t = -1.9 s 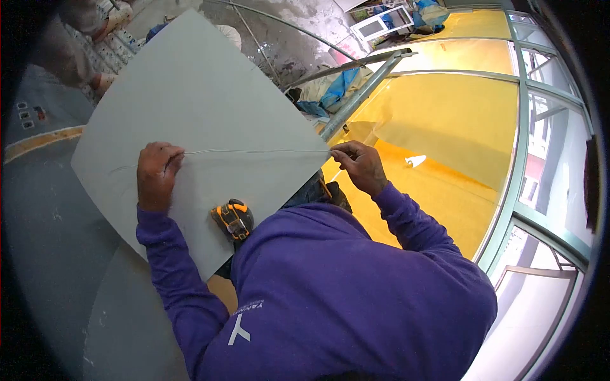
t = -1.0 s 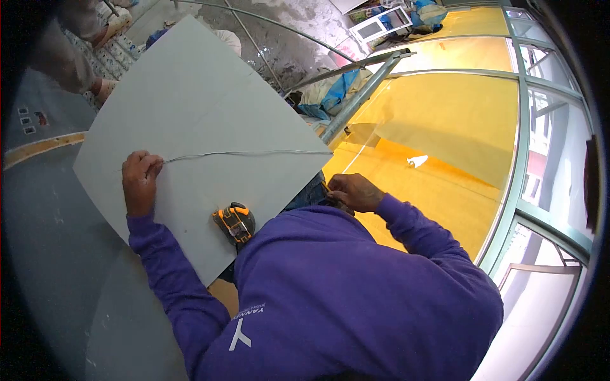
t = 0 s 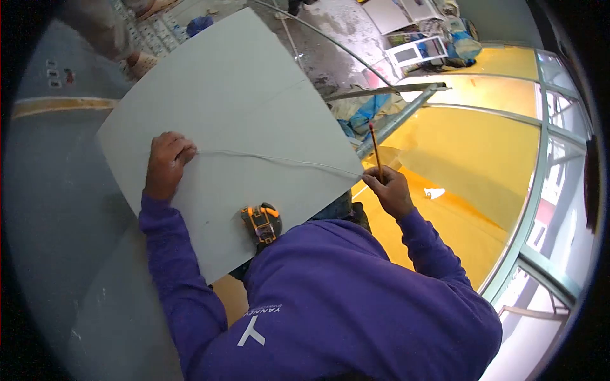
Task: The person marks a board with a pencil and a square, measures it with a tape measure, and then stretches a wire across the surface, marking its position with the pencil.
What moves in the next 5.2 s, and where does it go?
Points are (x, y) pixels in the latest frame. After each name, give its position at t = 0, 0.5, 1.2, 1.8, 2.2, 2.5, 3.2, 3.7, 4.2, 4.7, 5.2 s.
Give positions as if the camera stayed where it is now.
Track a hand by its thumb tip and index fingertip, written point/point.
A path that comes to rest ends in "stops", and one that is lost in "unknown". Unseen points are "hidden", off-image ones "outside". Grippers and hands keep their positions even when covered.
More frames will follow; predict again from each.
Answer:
thin metal wire: (255, 156) (243, 153) (200, 154) (221, 136) (218, 142) (216, 139) (220, 133) (220, 133) (220, 132) stops
yellow pencil: (376, 152) (355, 153) (291, 78) (306, 54) (314, 50) stops
orange and black tape measure: (262, 224) (262, 224) (204, 244) stops
left hand: (194, 152)/(190, 148) (223, 179)/(213, 160) (214, 251)/(195, 228) (188, 166)/(185, 159) (188, 169)/(189, 161) (185, 163)/(186, 159) (184, 161)/(184, 154) (184, 164)/(185, 156) (184, 164)/(186, 154) (186, 158)/(184, 152) (189, 152)/(183, 155)
right hand: (365, 177)/(367, 177) (362, 175)/(364, 174) (313, 89)/(319, 88) (314, 80)/(315, 78) (312, 77)/(314, 81) (313, 76)/(315, 82) (315, 76)/(313, 79) (314, 75)/(314, 79) (315, 75)/(316, 77) (315, 73)/(313, 80) (314, 73)/(313, 82)

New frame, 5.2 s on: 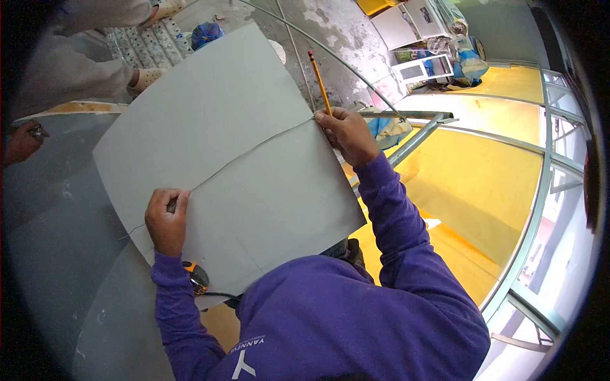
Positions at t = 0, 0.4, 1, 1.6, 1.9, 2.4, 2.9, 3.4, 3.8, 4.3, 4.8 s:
thin metal wire: (216, 172) (218, 171) (219, 173) (218, 174) (216, 175) (217, 175) (216, 175) (208, 181) (205, 182) (198, 186) (198, 187)
yellow pencil: (320, 84) (319, 86) (321, 84) (319, 85) (318, 84) (319, 85) (318, 85) (319, 85) (317, 84) (330, 77) (243, 170)
right hand: (318, 114)/(316, 123) (319, 113)/(318, 122) (319, 113)/(318, 123) (318, 113)/(317, 122) (317, 113)/(318, 122) (318, 114)/(319, 122) (318, 113)/(318, 121) (319, 114)/(318, 121) (319, 114)/(318, 117) (329, 104)/(326, 105) (213, 186)/(214, 181)

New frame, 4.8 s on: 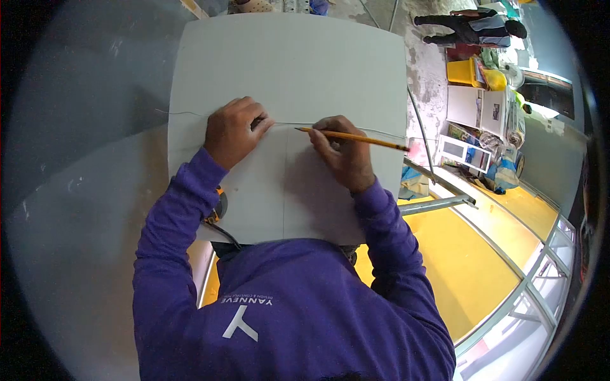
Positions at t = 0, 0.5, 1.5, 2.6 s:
yellow pencil: (351, 137) (339, 136) (338, 135) (287, 206)
left hand: (270, 122)/(259, 119) (270, 121)/(259, 118) (270, 122)/(259, 119) (265, 110)/(252, 108)
right hand: (315, 132)/(315, 128) (301, 127)/(304, 123) (302, 127)/(304, 124) (308, 228)/(323, 222)

